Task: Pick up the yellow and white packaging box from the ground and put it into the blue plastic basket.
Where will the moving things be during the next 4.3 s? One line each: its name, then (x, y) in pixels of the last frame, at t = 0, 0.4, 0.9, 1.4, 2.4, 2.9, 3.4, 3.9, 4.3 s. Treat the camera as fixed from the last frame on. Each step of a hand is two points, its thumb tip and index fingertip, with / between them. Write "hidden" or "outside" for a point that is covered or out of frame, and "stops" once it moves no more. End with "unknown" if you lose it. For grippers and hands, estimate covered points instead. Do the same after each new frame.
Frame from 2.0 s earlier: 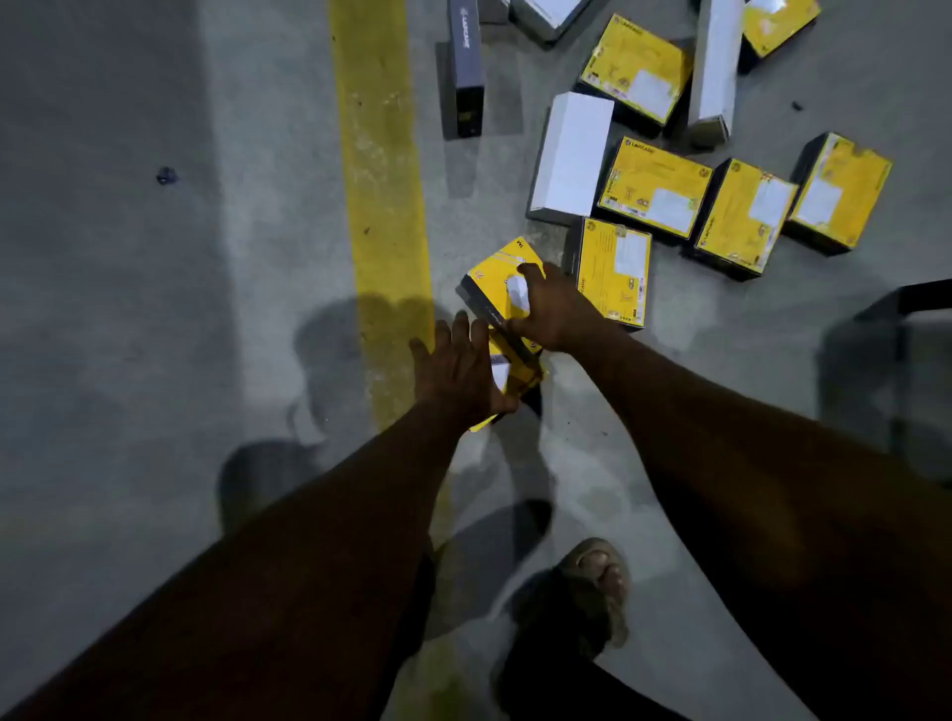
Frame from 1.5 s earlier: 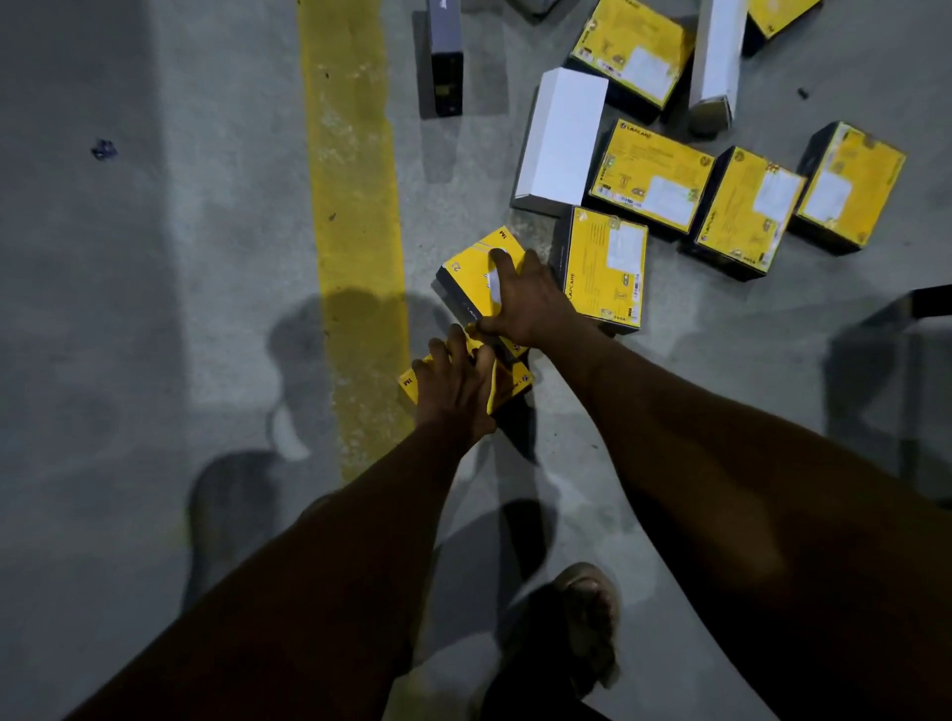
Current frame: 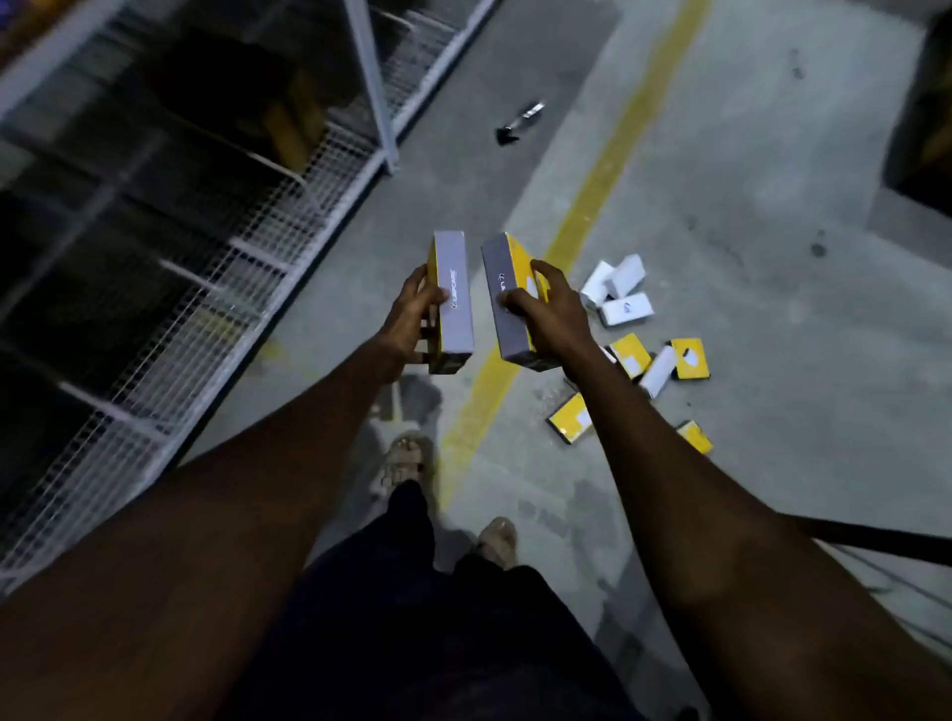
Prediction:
yellow and grey box: (449, 300) (102, 328) outside outside outside outside hidden hidden hidden
yellow and grey box: (515, 299) (190, 328) outside hidden outside outside outside hidden hidden
left hand: (449, 294)/(444, 277) (98, 315)/(109, 273) outside outside outside outside outside (22, 155)/outside (441, 265)/(453, 174)
right hand: (501, 294)/(528, 264) (207, 316)/(256, 267) outside outside outside outside outside (99, 208)/(158, 126) (466, 296)/(536, 251)

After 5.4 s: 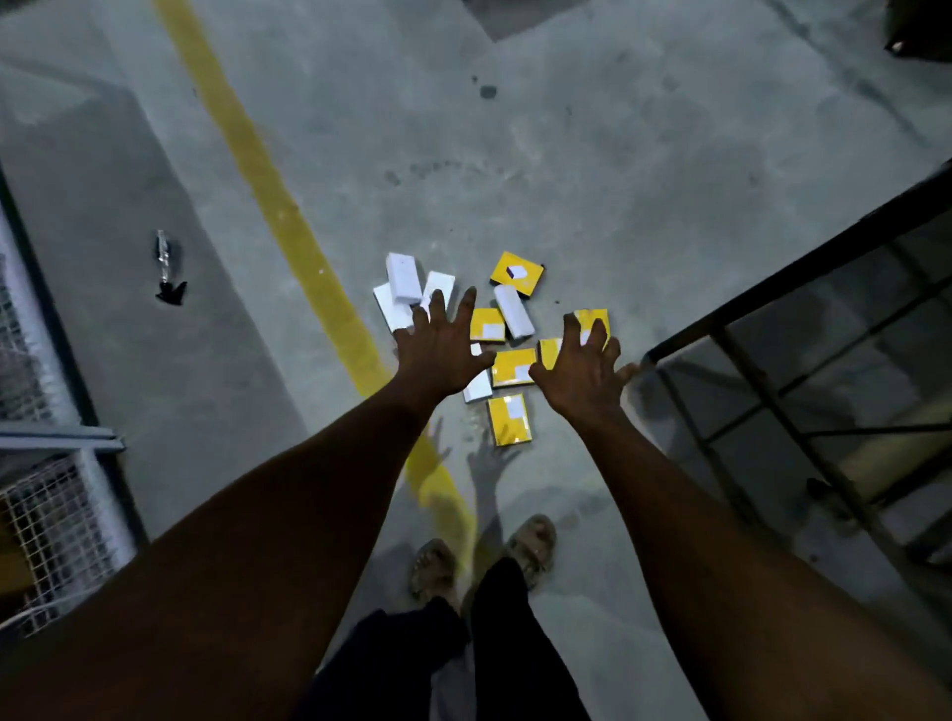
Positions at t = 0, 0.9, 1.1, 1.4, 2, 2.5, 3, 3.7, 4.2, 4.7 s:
white carton: (478, 378) (478, 378) (478, 378) (470, 362) (452, 363) (367, 351) (98, 526) hidden hidden hidden
yellow and grey box: (509, 419) (509, 419) (509, 419) (511, 417) (501, 401) (428, 352) (169, 463) hidden hidden hidden
left hand: (492, 351)/(467, 285) (492, 386)/(477, 359) (499, 385)/(478, 357) (500, 384)/(472, 353) (471, 385)/(446, 349) (385, 373)/(324, 332) (110, 586)/outside unknown
right hand: (534, 368)/(572, 319) (496, 417)/(513, 393) (484, 421)/(513, 394) (489, 421)/(516, 391) (475, 400)/(510, 374) (388, 357)/(436, 309) (83, 532)/(122, 384) unknown

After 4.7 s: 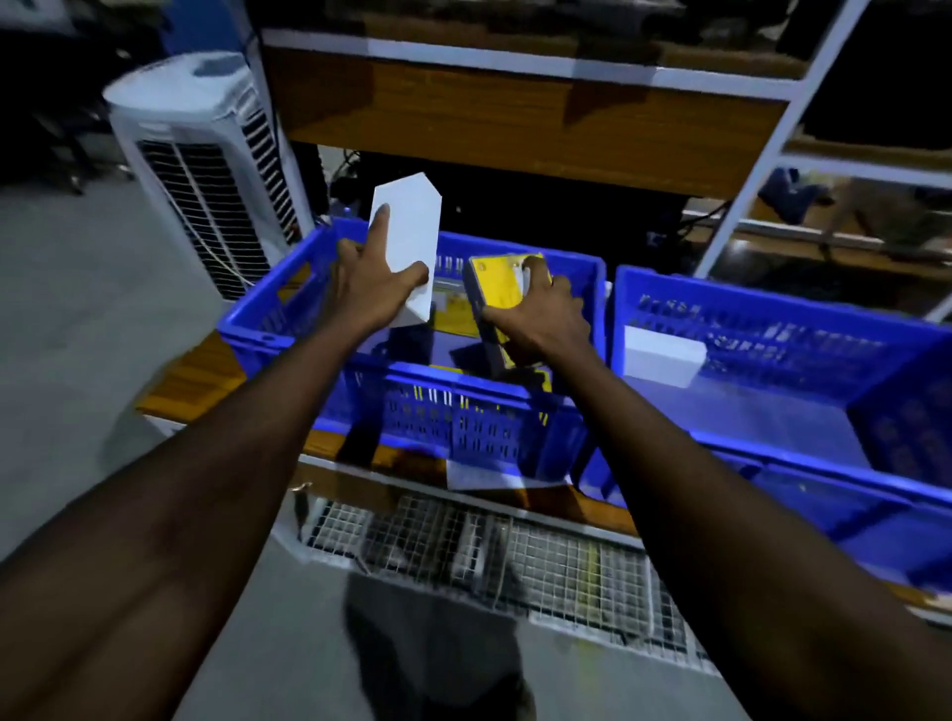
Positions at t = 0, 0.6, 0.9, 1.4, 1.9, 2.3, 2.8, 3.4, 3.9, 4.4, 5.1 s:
white carton: (405, 247) (398, 260) (422, 274) (529, 278) (737, 297) (850, 393) (886, 459) outside hidden hidden hidden
yellow and grey box: (507, 311) (443, 358) (470, 369) (470, 369) (470, 369) (470, 369) (470, 369) (470, 369) hidden hidden hidden
left hand: (422, 266)/(381, 204) (406, 276)/(377, 222) (429, 292)/(405, 236) (536, 306)/(512, 236) (705, 341)/(710, 278) (817, 388)/(813, 363) (850, 438)/(837, 404) outside outside unknown
right hand: (479, 311)/(529, 263) (432, 373)/(446, 340) (437, 351)/(453, 337) (527, 276)/(538, 298) (738, 311)/(776, 299) (858, 404)/(882, 397) (910, 474)/(919, 475) outside outside unknown

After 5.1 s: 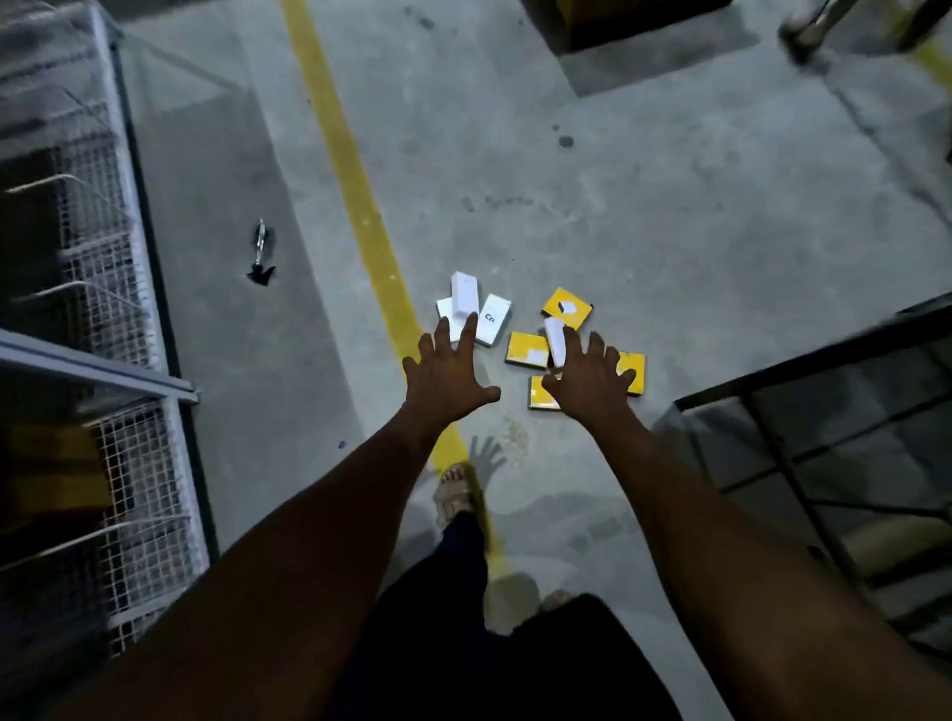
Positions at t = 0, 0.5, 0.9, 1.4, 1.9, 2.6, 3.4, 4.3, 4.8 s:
yellow and grey box: (458, 360) (458, 360) (458, 360) (451, 369) (467, 364) (444, 336) (158, 610) hidden hidden
white carton: (555, 340) (555, 340) (555, 340) (556, 335) (543, 340) (491, 292) (153, 493) hidden hidden
left hand: (499, 394)/(468, 314) (498, 362)/(478, 327) (494, 362)/(466, 343) (456, 358)/(432, 343) (473, 361)/(457, 354) (434, 320)/(418, 326) (115, 627)/(90, 669) unknown
right hand: (543, 380)/(570, 328) (532, 375)/(550, 346) (544, 374)/(559, 358) (549, 353)/(562, 342) (538, 349)/(557, 338) (497, 285)/(510, 282) (151, 504)/(162, 438) unknown

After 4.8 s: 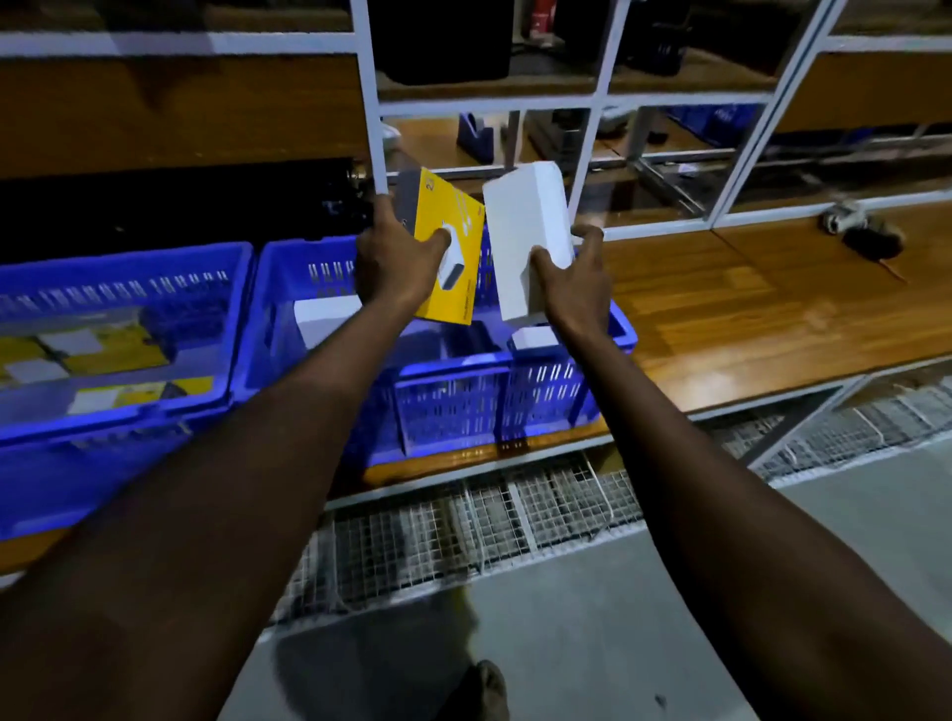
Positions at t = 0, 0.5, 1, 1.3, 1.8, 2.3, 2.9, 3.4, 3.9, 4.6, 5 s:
yellow and grey box: (443, 245) (442, 267) (428, 263) (375, 240) (167, 262) (27, 350) (81, 377) (83, 399) (84, 428) hidden hidden
white carton: (528, 242) (502, 330) (483, 341) (483, 341) (483, 341) (483, 341) (483, 341) (483, 341) (483, 341) hidden hidden
left hand: (447, 224)/(397, 211) (448, 259)/(413, 233) (432, 254)/(399, 233) (366, 220)/(345, 222) (117, 239)/(105, 238) (25, 351)/(2, 325) (119, 376)/(108, 352) (175, 348)/(156, 294) (491, 488)/(482, 392) outside outside
right hand: (538, 249)/(571, 235) (517, 331)/(538, 312) (474, 277)/(481, 277) (413, 245)/(412, 261) (207, 230)/(217, 244) (94, 311)/(108, 299) (138, 364)/(166, 332) (197, 360)/(217, 322) (490, 510)/(534, 451) outside outside

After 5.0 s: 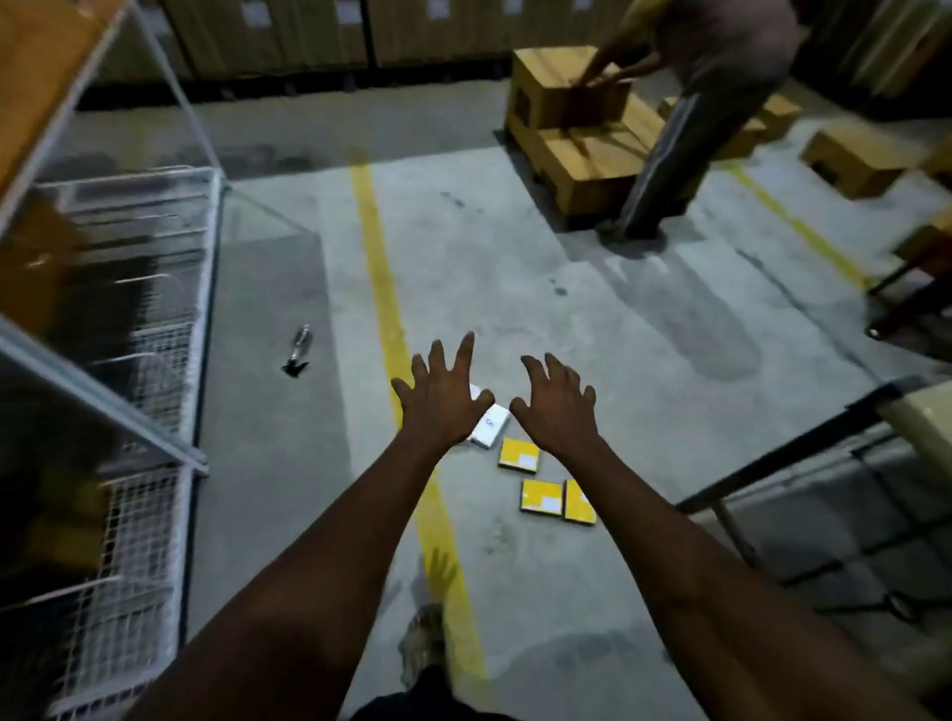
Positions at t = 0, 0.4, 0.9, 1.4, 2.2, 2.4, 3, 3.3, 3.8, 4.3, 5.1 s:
yellow and grey box: (519, 455) (519, 455) (519, 455) (519, 455) (524, 448) (539, 452) (567, 471) (567, 460) (550, 400) (483, 349) outside
yellow and grey box: (541, 497) (541, 497) (541, 497) (541, 497) (541, 497) (541, 497) (542, 495) (535, 475) (511, 399) (434, 375) outside
left hand: (488, 390)/(465, 330) (533, 368)/(521, 321) (521, 389)/(507, 360) (499, 448)/(495, 422) (512, 455)/(501, 447) (525, 483)/(521, 468) (531, 512)/(552, 488) (532, 498)/(539, 466) (523, 402)/(500, 384) (438, 373)/(441, 374) outside
right hand: (516, 400)/(527, 356) (568, 384)/(586, 354) (549, 403)/(560, 383) (519, 456)/(527, 439) (517, 468)/(527, 437) (528, 468)/(544, 441) (556, 490)/(574, 462) (551, 468)/(577, 455) (536, 397)/(565, 394) (482, 343)/(481, 354) outside

